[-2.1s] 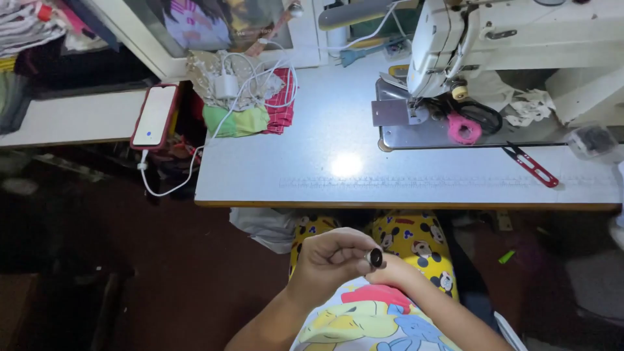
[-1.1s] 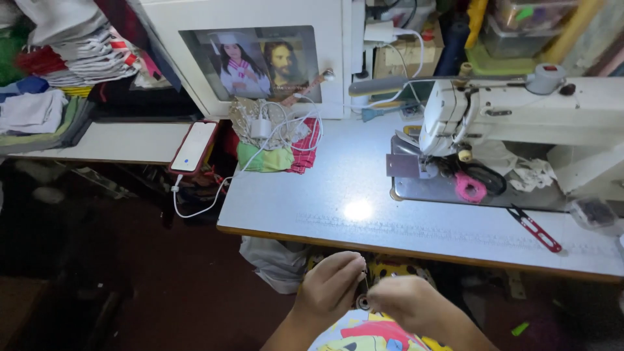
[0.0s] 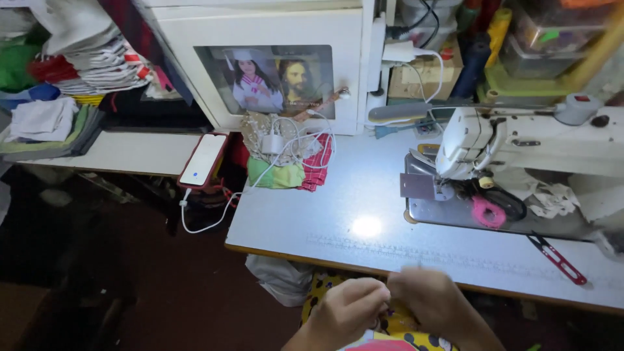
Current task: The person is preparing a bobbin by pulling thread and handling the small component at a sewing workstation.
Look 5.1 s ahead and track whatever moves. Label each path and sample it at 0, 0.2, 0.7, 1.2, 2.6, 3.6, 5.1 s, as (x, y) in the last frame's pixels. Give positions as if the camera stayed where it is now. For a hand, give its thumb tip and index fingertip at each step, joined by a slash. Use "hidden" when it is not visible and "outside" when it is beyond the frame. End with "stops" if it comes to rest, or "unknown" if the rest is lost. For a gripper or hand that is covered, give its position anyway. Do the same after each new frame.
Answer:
small metal bobbin: (386, 294) (369, 284) (392, 292) (386, 282) (390, 265) (368, 232) (380, 227)
left hand: (380, 301)/(379, 291) (370, 297)/(371, 283) (385, 306)/(388, 293) (380, 288)/(381, 281) (387, 274)/(391, 263) (367, 234)/(368, 237) (259, 266)/(255, 225)
right hand: (397, 305)/(402, 319) (392, 319)/(402, 321) (393, 276)/(398, 286) (392, 296)/(401, 307) (394, 251)/(395, 260) (381, 264)/(394, 274) (572, 286)/(581, 247)

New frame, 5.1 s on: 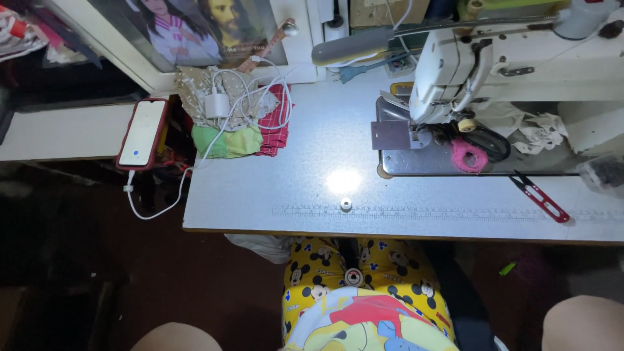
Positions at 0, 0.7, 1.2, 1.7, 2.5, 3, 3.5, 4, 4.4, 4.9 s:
small metal bobbin: (346, 205) (346, 205) (346, 205) (346, 205) (350, 203) (356, 250) (355, 270) (335, 260) (354, 292) outside
left hand: (193, 295)/(183, 241) (238, 312)/(240, 283) (304, 262)/(307, 223) (356, 236)/(361, 203) (351, 212)/(356, 195) (358, 250)/(357, 239) (358, 272)/(358, 264) (338, 261)/(337, 252) (353, 286)/(352, 279) (381, 340)/(384, 329)
right hand: (562, 236)/(575, 192) outside unknown

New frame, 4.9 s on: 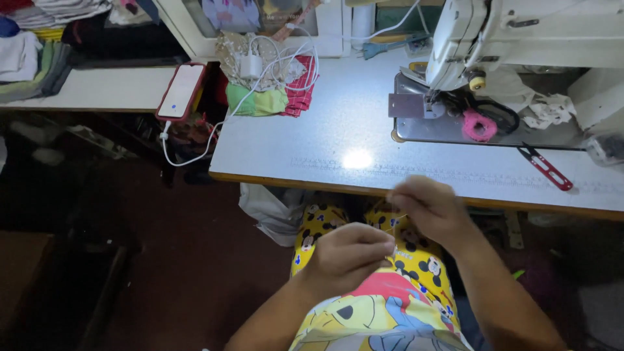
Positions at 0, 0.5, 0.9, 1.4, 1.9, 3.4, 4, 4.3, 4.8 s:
small metal bobbin: (393, 249) (382, 229) (369, 220) (382, 233) (383, 227) (360, 205) (375, 215) (379, 227) (351, 207)
left hand: (386, 256)/(389, 245) (379, 245)/(388, 234) (369, 231)/(372, 221) (379, 235)/(378, 232) (383, 243)/(386, 234) (365, 223)/(366, 212) (375, 228)/(377, 219) (372, 235)/(376, 226) (359, 223)/(358, 211)
right hand: (397, 210)/(394, 213) (385, 237)/(381, 235) (383, 257)/(391, 265) (396, 238)/(392, 240) (389, 212)/(382, 211) (388, 246)/(381, 242) (377, 200)/(378, 206) (381, 210)/(386, 220) (370, 244)/(379, 250)

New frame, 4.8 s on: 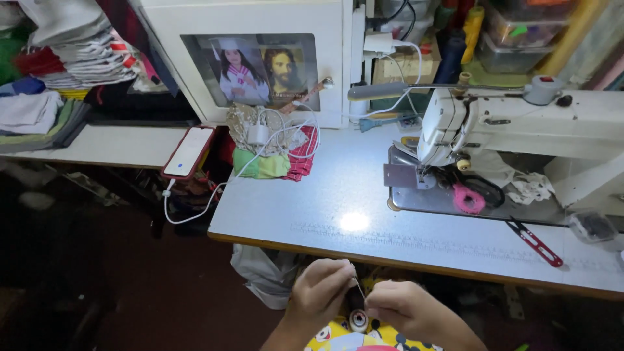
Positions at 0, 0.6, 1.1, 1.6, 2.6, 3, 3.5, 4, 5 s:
small metal bobbin: (352, 272) (375, 269) (358, 263) (381, 280) (385, 289) (384, 286) (385, 286) (380, 286) (379, 314)
left hand: (357, 284)/(356, 271) (375, 282)/(376, 267) (356, 264)/(358, 253) (377, 289)/(377, 277) (382, 299)/(385, 288) (380, 295)/(380, 282) (381, 296)/(382, 282) (376, 294)/(378, 282) (377, 320)/(381, 313)
right hand: (369, 305)/(377, 311) (389, 275)/(378, 277) (373, 305)/(381, 309) (378, 263)/(379, 271) (382, 258)/(381, 263) (391, 266)/(385, 267) (391, 257)/(390, 262) (385, 260)/(389, 269) (380, 313)/(379, 314)

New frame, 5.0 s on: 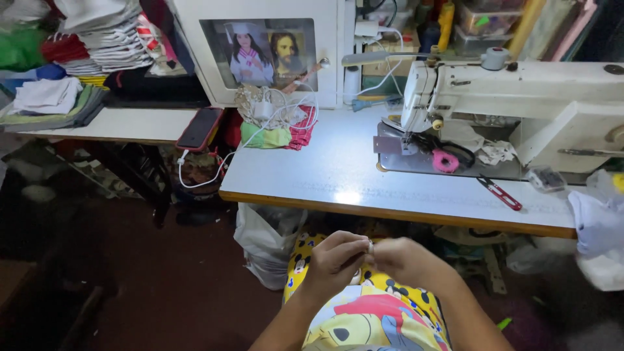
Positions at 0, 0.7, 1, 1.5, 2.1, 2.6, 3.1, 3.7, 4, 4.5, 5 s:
small metal bobbin: (370, 247) (381, 257) (379, 258) (380, 254) (377, 251) (384, 260) (387, 282) (397, 276) (392, 290) (398, 277) (399, 255)
left hand: (368, 253)/(371, 244) (381, 266)/(380, 255) (377, 266)/(377, 257) (380, 264)/(380, 253) (377, 259)/(374, 249) (383, 265)/(376, 237) (380, 260)/(377, 266) (389, 268)/(389, 268) (387, 266)/(384, 268) (390, 272)/(388, 274) (393, 274)/(391, 276)
right hand: (371, 258)/(371, 260) (390, 242)/(390, 252) (385, 271)/(379, 270) (383, 242)/(383, 248) (397, 261)/(391, 239) (391, 268)/(387, 254) (390, 285)/(385, 275) (398, 284)/(394, 276) (395, 287)/(392, 284) (399, 286)/(395, 282) (397, 265)/(397, 262)

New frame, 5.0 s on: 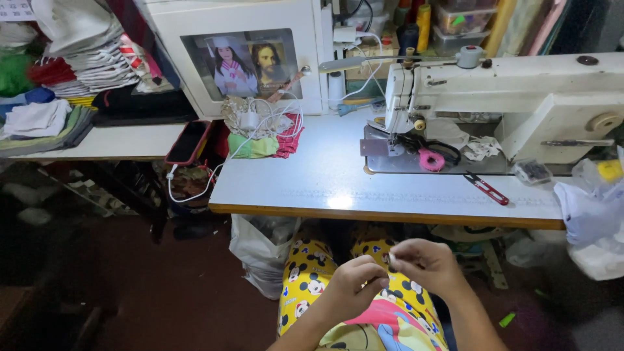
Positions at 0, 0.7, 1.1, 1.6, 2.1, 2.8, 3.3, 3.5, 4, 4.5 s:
small metal bobbin: (393, 257) (387, 260) (407, 248) (409, 251) (393, 244) (387, 245) (399, 237) (384, 291) (383, 291) (379, 258)
left hand: (387, 277)/(385, 279) (382, 261)/(380, 267) (393, 278)/(394, 283) (392, 278)/(394, 278) (389, 275)/(386, 282) (383, 275)/(379, 282) (391, 276)/(392, 278) (376, 261)/(376, 266) (371, 261)/(370, 267) (374, 263)/(373, 270)
right hand: (391, 267)/(392, 264) (389, 265)/(388, 256) (411, 257)/(410, 248) (411, 262)/(411, 252) (395, 251)/(394, 247) (392, 246)/(390, 244) (404, 246)/(405, 240) (387, 288)/(387, 285) (382, 287)/(388, 291) (384, 256)/(383, 253)

